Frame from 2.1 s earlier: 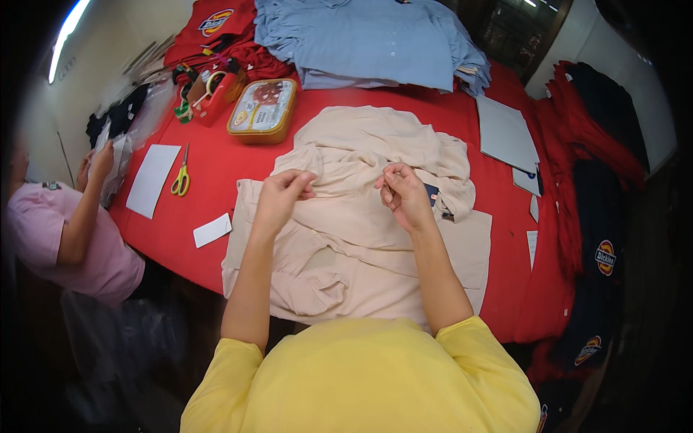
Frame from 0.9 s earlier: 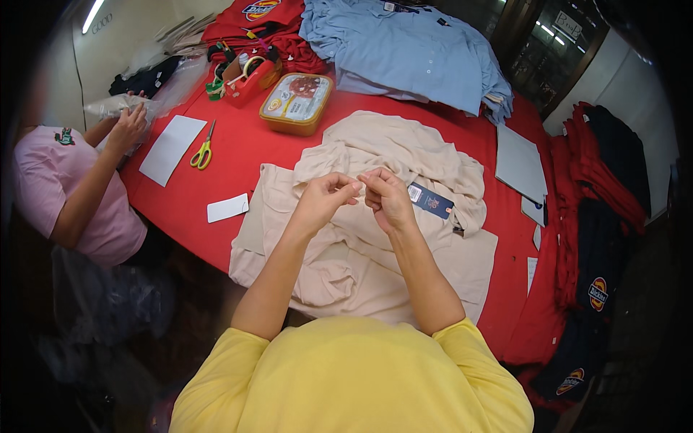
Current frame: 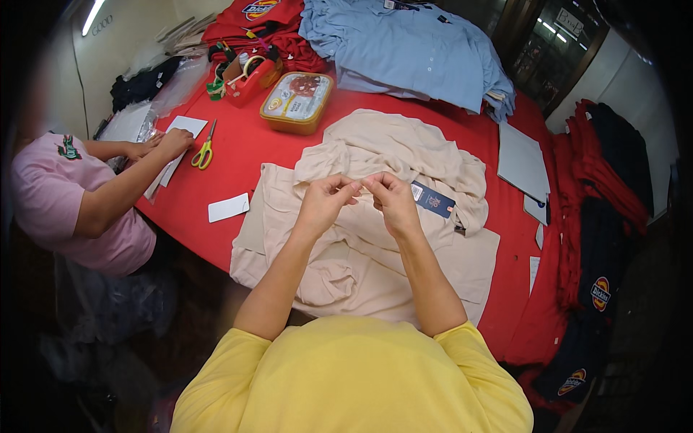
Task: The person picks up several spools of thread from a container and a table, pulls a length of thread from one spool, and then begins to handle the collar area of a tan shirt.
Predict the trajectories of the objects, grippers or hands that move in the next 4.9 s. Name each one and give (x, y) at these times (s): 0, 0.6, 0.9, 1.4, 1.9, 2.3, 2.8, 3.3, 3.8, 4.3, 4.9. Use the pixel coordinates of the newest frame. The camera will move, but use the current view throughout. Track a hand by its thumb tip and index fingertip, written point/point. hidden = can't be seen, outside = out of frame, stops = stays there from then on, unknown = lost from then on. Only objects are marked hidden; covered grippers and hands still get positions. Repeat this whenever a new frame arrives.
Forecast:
length of beige thread: (362, 183) (355, 197) (360, 194) (353, 198) (333, 212) (338, 210) (447, 209) (480, 219) (475, 227) (486, 247) (539, 343)
small black thread snips: (547, 212) (547, 212) (547, 212) (547, 212) (547, 212) (547, 212) (547, 212) (555, 205) (497, 233) (509, 255) (559, 355)
left hand: (358, 184)/(360, 188) (350, 185)/(356, 189) (354, 194)/(355, 193) (334, 195)/(338, 196) (322, 205)/(326, 203) (333, 200)/(337, 198) (443, 202)/(444, 205) (476, 200)/(474, 204) (470, 208)/(469, 212) (481, 234)/(484, 232) (550, 328)/(549, 330)
right hand: (368, 180)/(364, 185) (367, 184)/(366, 190) (368, 185)/(366, 190) (367, 207)/(363, 205) (337, 213)/(336, 214) (341, 216)/(340, 216) (545, 220)/(545, 215) (551, 208)/(548, 208) (489, 244)/(473, 238) (499, 259)/(484, 255) (543, 352)/(537, 346)

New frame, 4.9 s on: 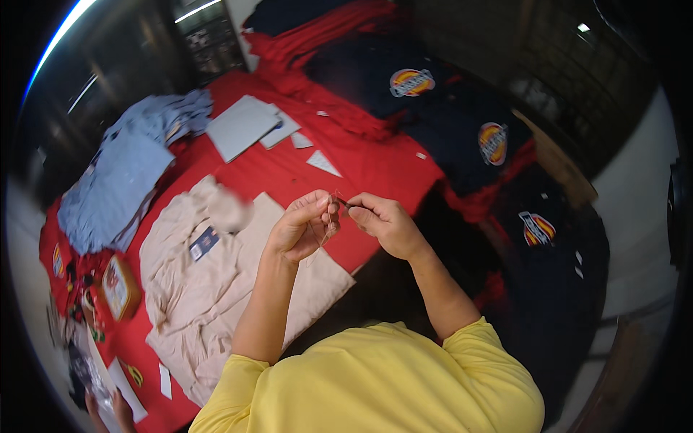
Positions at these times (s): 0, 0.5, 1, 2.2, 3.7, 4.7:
length of beige thread: (332, 216) (413, 225) (400, 224) (342, 231) hidden (209, 286)
small black thread snips: (345, 204) (431, 216) (432, 222) (359, 249) (329, 165) hidden
left hand: (321, 199)/(325, 200) (407, 203)/(411, 205) (395, 206)/(397, 210) (330, 220)/(332, 222) (229, 290)/(232, 291) (201, 290)/(200, 286)
right hand: (351, 212)/(346, 215) (424, 221)/(416, 222) (428, 214)/(420, 220) (366, 233)/(358, 250) (337, 174)/(339, 160) (216, 283)/(209, 277)

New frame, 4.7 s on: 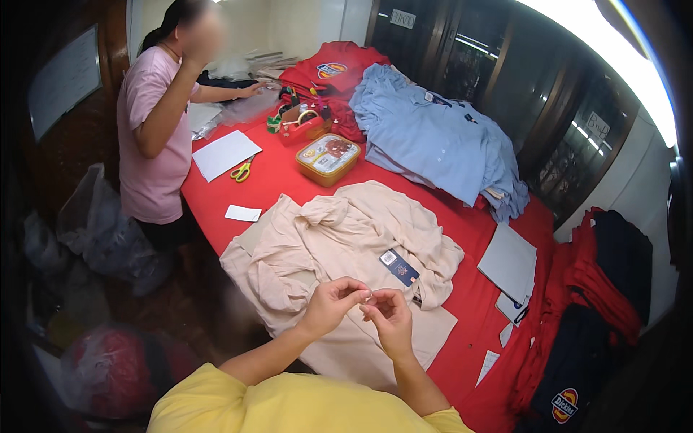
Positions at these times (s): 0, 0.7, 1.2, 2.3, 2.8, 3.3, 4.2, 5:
length of beige thread: (367, 300) (343, 286) hidden hidden (351, 347) (346, 323) (341, 314) (342, 312)
left hand: (362, 294)/(365, 291) (334, 280)/(337, 278) (300, 247)/(303, 250) (296, 261)/(297, 264) (315, 332)/(316, 332) (333, 311)/(338, 300) (336, 316)/(341, 292) (336, 307)/(336, 305)
right hand: (371, 306)/(375, 298) (348, 298)/(351, 290) (435, 319)/(430, 318) (442, 377)/(440, 376) (400, 360)/(401, 357) (370, 336)/(371, 328) (348, 320)/(344, 313) (350, 320)/(347, 317)

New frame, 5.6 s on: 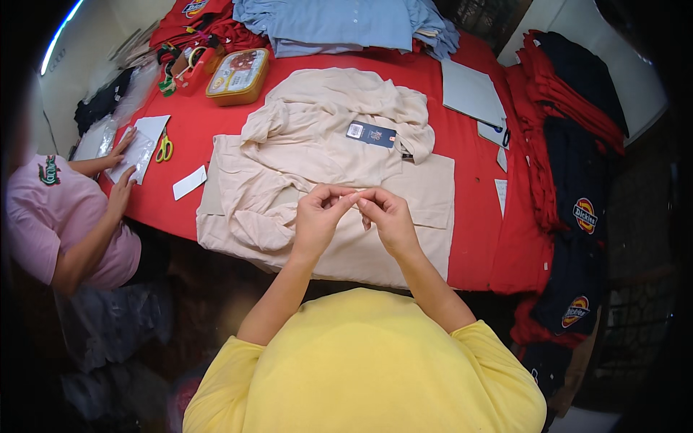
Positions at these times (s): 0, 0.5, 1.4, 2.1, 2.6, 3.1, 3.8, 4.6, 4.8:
length of beige thread: (358, 195) (351, 198) (369, 213) (406, 197) (422, 189) (426, 189) (431, 196) (409, 191) (401, 195)
left hand: (351, 197)/(350, 192) (349, 202)/(349, 201) (317, 250)/(319, 251) (351, 234)/(351, 232) (361, 218)/(360, 220) (355, 220)/(356, 219) (330, 225)/(330, 222) (275, 222)/(274, 220) (275, 224)/(275, 224)
right hand: (359, 200)/(354, 200) (353, 201)/(355, 194) (447, 125)/(436, 129) (493, 126)/(486, 130) (511, 136)/(502, 138) (526, 139)/(517, 139) (553, 157)/(546, 156) (546, 157)/(542, 157) (541, 157)/(535, 157)

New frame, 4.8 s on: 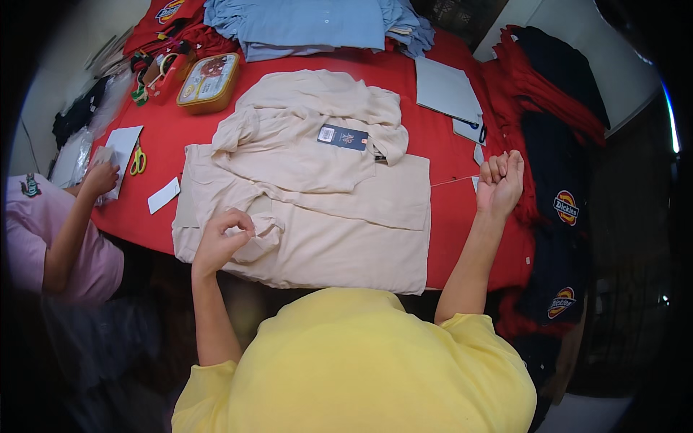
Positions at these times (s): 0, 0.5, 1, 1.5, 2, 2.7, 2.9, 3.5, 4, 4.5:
tan shirt with navy hang tag: (311, 128) (311, 128) (311, 128) (311, 128) (309, 129) (320, 132) (319, 130) (325, 127) (321, 122) (325, 119)
length of beige thread: (374, 200) (394, 192) (413, 185) (429, 179) hidden hidden hidden hidden hidden hidden
left hand: (249, 235)/(249, 235) (307, 236)/(301, 208) (292, 272)/(296, 277) (256, 247)/(261, 244) (203, 89)/(205, 89) (234, 216)/(220, 193) (244, 208)/(228, 178) (259, 194)/(257, 178) (242, 204)/(241, 190) (252, 198)/(248, 181)
right hand: (519, 154)/(512, 155) (421, 155)/(412, 153) (447, 132)/(441, 131) (500, 126)/(494, 120) (372, 176)/(374, 173) (419, 163)/(418, 159) (327, 192)/(325, 186) (326, 169)/(326, 168) (390, 136)/(387, 135) (369, 137)/(364, 139)

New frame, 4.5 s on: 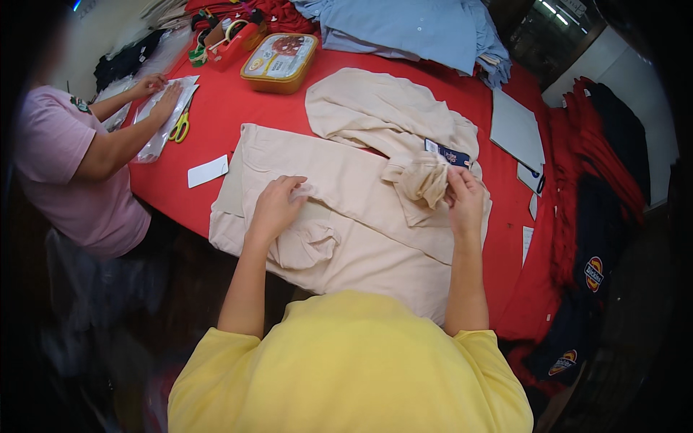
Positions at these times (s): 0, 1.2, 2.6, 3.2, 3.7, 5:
tan shirt with navy hang tag: (401, 132) (398, 132) (391, 130) (388, 125) (402, 128) (402, 136)
left hand: (309, 200)/(308, 179) (381, 140)/(386, 146) (380, 164)/(380, 144) (383, 185)/(387, 164) (399, 166)/(396, 150) (393, 167)/(389, 160)
right hand: (450, 170)/(444, 170) (401, 151)/(397, 157) (404, 154)/(402, 159) (406, 157)/(406, 163) (412, 164)/(409, 168) (439, 169)/(432, 160)

